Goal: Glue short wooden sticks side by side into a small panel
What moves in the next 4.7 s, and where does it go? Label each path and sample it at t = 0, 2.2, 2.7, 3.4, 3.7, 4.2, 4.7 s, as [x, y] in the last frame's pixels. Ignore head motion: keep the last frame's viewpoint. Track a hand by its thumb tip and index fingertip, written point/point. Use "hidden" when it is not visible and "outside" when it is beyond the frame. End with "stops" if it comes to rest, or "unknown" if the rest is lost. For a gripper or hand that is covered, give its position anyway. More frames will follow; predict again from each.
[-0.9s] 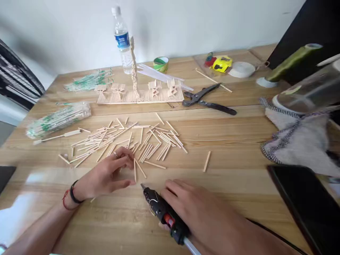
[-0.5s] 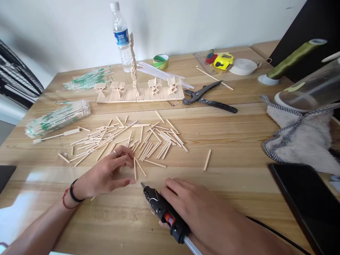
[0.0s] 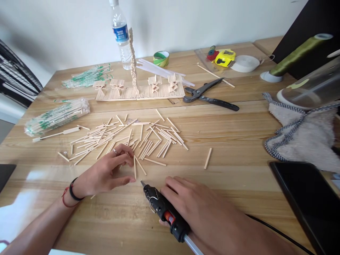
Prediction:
black hot glue gun: [166, 212] hidden [164, 178] [165, 169] [177, 160] [176, 161] [179, 157]
left hand: [134, 177]/[132, 170] [132, 178]/[132, 169] [132, 179]/[126, 166] [126, 173]/[121, 161] [126, 178]/[128, 165] [133, 173]/[136, 158] [134, 177]/[142, 166]

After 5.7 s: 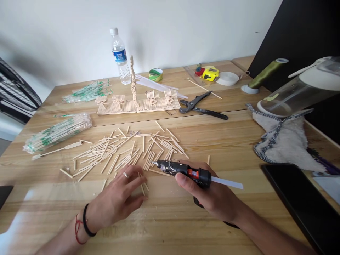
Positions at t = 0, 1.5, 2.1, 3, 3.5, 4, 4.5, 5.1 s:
black hot glue gun: [185, 172] [181, 177] [187, 183] [175, 195] [173, 196] stops
short wooden stick: [144, 183] [142, 188] stops
left hand: [142, 193]/[149, 182] [139, 196]/[147, 190] [137, 196]/[146, 178] [138, 196]/[148, 181] stops
right hand: [173, 171]/[187, 186] [168, 180]/[184, 190] [174, 187]/[178, 195] [163, 203]/[178, 205] [162, 203]/[178, 206] [161, 207]/[177, 205] [160, 206]/[176, 206] [159, 207]/[175, 206]

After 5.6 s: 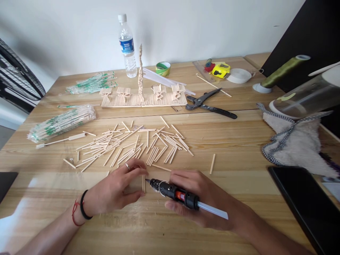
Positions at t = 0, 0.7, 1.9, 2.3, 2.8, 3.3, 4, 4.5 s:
black hot glue gun: [174, 193] [174, 192] [173, 192] [173, 193] [172, 193] [173, 192] [174, 197] [171, 205]
left hand: [140, 189]/[149, 176] [141, 190]/[151, 177] [140, 189]/[150, 178] [141, 189]/[150, 178] [139, 188]/[143, 177] [139, 188]/[145, 173] [136, 189]/[147, 167] [136, 185]/[146, 167]
right hand: [162, 203]/[177, 201] [163, 201]/[178, 201] [162, 200]/[178, 200] [162, 201]/[178, 201] [162, 201]/[179, 202] [162, 203]/[178, 202] [163, 211]/[181, 206] [159, 220]/[177, 214]

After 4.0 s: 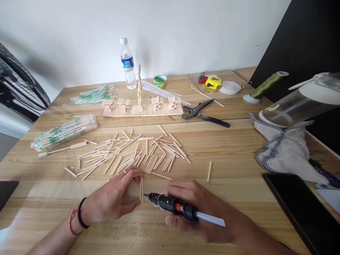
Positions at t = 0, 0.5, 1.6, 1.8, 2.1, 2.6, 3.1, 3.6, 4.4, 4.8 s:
black hot glue gun: [173, 205] [169, 214] [171, 215] [171, 215] [171, 216] [170, 214] stops
right hand: [162, 220]/[180, 215] [158, 228]/[176, 223] [159, 223]/[175, 224] [159, 224]/[175, 224] [159, 224]/[174, 225] [159, 222]/[173, 222] [157, 220]/[170, 221] [159, 220]/[171, 222] [159, 219]/[174, 221] [160, 216]/[175, 220]

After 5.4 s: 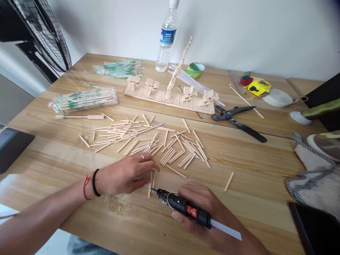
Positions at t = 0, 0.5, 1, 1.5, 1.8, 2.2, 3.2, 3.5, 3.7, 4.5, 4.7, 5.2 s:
black hot glue gun: [183, 208] [183, 207] [183, 206] [182, 204] [184, 202] [184, 201] [183, 200] [183, 197] [183, 195] [193, 187] [188, 194] [236, 185]
short wooden stick: [150, 184] [149, 190] [149, 195] stops
left hand: [150, 178]/[159, 175] [151, 177]/[158, 182] [153, 179]/[157, 185] [156, 177]/[155, 185] [155, 175]/[155, 183] [153, 175]/[152, 183] [152, 174]/[151, 183] [150, 172]/[151, 182] [142, 170]/[150, 177] [139, 188]/[150, 173] [137, 196]/[146, 177] [139, 199]/[150, 181]
right hand: [172, 208]/[184, 216] [171, 208]/[188, 216] [172, 207]/[185, 216] [170, 205]/[185, 214] [171, 204]/[186, 213] [172, 202]/[187, 212] [170, 200]/[185, 211] unknown

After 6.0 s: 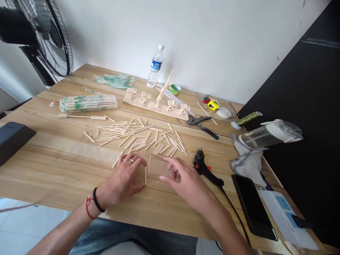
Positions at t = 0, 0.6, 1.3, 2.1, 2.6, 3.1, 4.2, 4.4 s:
short wooden stick: [146, 176] [140, 180] [140, 178] [142, 178] [142, 178] [142, 177] [135, 187] [144, 178]
short wooden stick: [150, 166] [153, 167] [154, 177] [144, 179] [143, 179] [143, 178] [137, 187] [146, 179]
left hand: [140, 182]/[146, 168] [134, 185]/[138, 179] [136, 182]/[138, 187] [139, 183]/[143, 186] [138, 181]/[144, 186] [137, 181]/[143, 188] [116, 176]/[125, 178] [110, 177]/[118, 179]
right hand: [166, 176]/[163, 161] [150, 176]/[147, 162] [158, 188]/[149, 175] [141, 191]/[144, 172] [139, 190]/[144, 172] [139, 190]/[143, 172] [138, 197]/[139, 177] [144, 189]/[145, 170]

